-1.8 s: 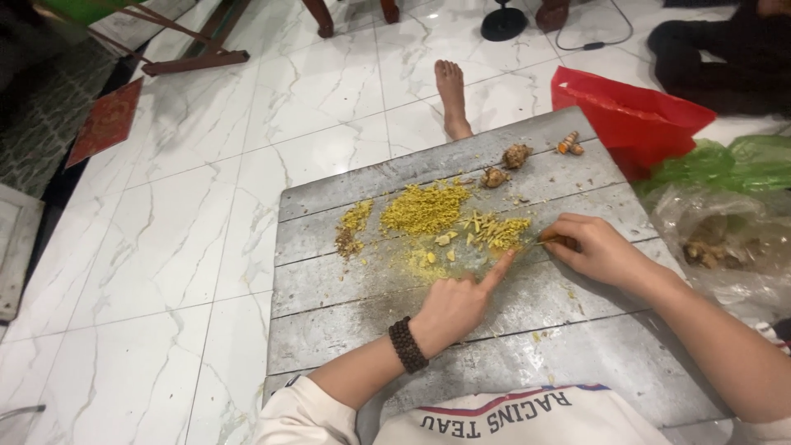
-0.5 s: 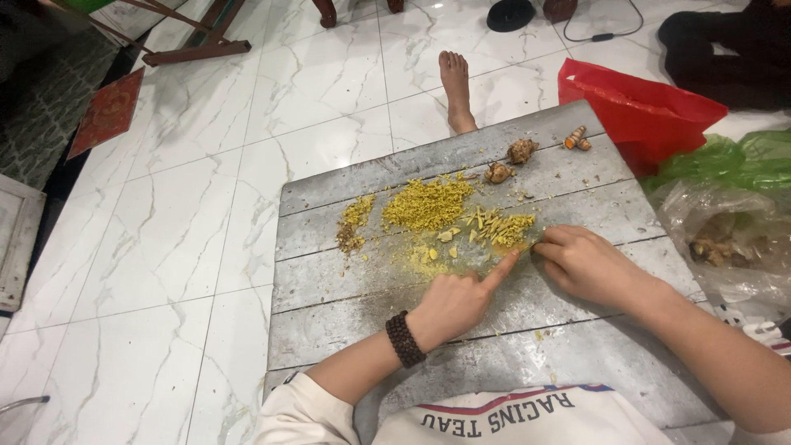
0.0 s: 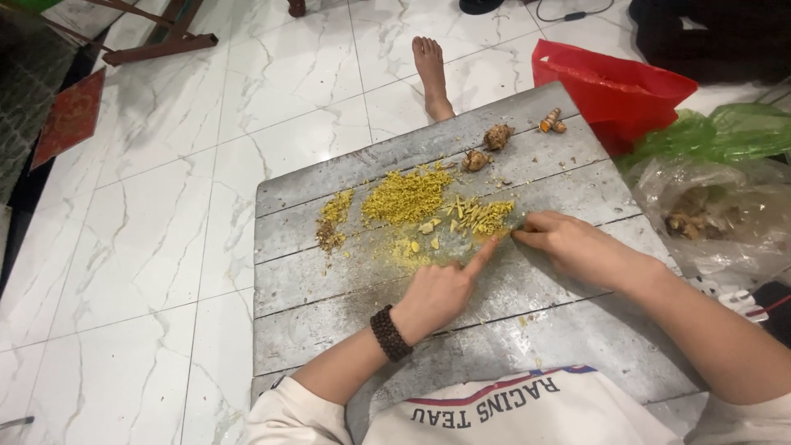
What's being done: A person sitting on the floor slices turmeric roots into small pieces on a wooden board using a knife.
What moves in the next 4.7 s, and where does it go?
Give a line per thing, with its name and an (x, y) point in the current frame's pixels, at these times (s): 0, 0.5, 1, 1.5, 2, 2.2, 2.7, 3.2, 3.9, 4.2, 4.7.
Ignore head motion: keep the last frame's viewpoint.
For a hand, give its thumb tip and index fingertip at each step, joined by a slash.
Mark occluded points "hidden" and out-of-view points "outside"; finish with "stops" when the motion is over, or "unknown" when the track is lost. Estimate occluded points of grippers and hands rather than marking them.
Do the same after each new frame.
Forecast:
right hand: (542, 246)/(518, 239) (539, 251)/(523, 245) (533, 245)/(527, 242) (525, 243)/(524, 242) stops

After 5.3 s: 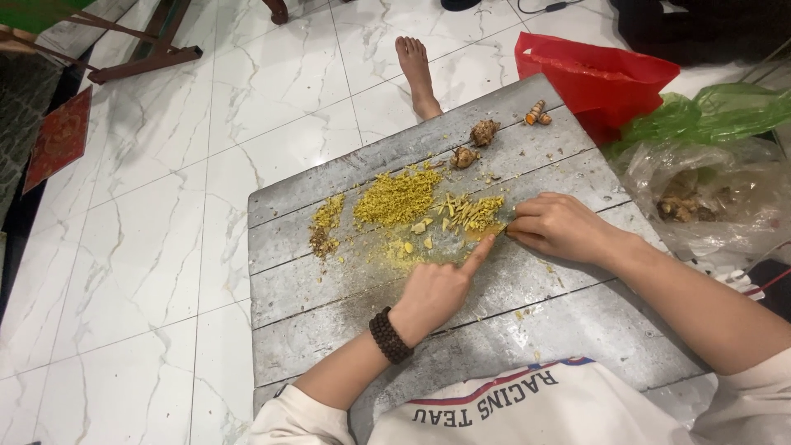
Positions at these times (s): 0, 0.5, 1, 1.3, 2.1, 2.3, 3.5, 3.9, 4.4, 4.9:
right hand: (514, 233)/(514, 231) (517, 245)/(516, 238) (522, 247)/(519, 236) (520, 248)/(520, 237) (519, 252)/(523, 240) (520, 252)/(523, 241) (519, 249)/(513, 231) (513, 243)/(509, 228) (510, 228)/(515, 225) (506, 235)/(506, 231)

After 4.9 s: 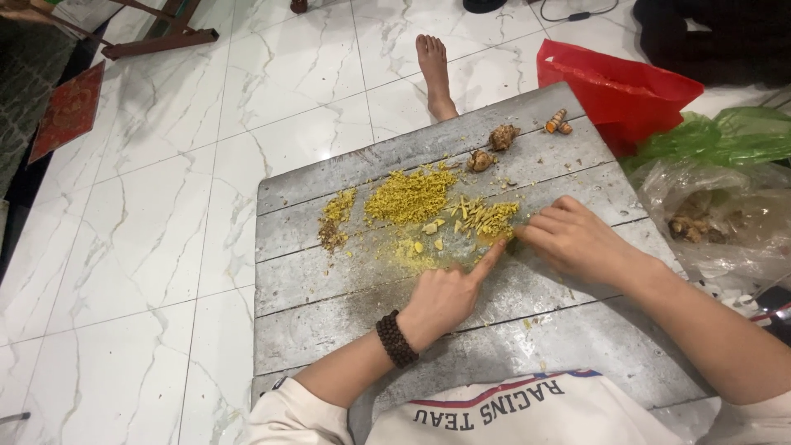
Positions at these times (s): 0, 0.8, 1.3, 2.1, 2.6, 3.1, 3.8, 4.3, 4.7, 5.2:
small knife: (515, 234) (524, 229) (529, 226) (530, 227) (520, 231) stops
right hand: (524, 243)/(524, 239) (473, 195)/(466, 198) (543, 225)/(534, 218) (541, 237)/(537, 225) (527, 249)/(525, 242) stops

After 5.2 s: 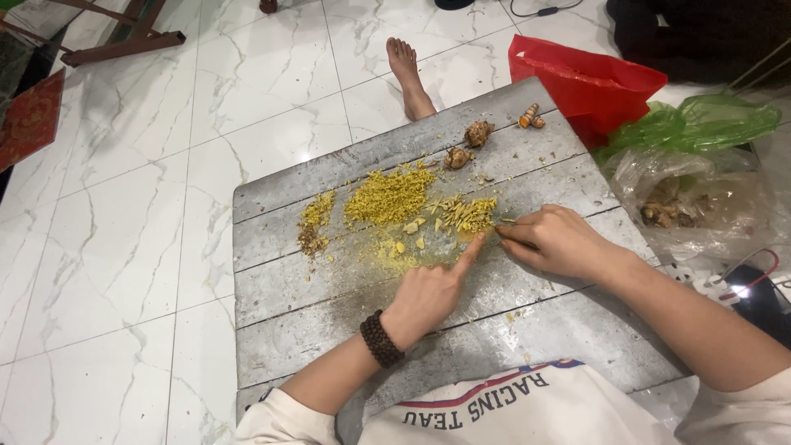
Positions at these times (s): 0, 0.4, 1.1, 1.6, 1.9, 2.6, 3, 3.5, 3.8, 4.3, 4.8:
right hand: (508, 245)/(505, 237) (505, 245)/(502, 235) (519, 237)/(513, 222) (518, 234)/(506, 223) (513, 229)/(505, 222) (512, 232)/(506, 225) (512, 234)/(508, 227) (513, 236)/(505, 228) stops

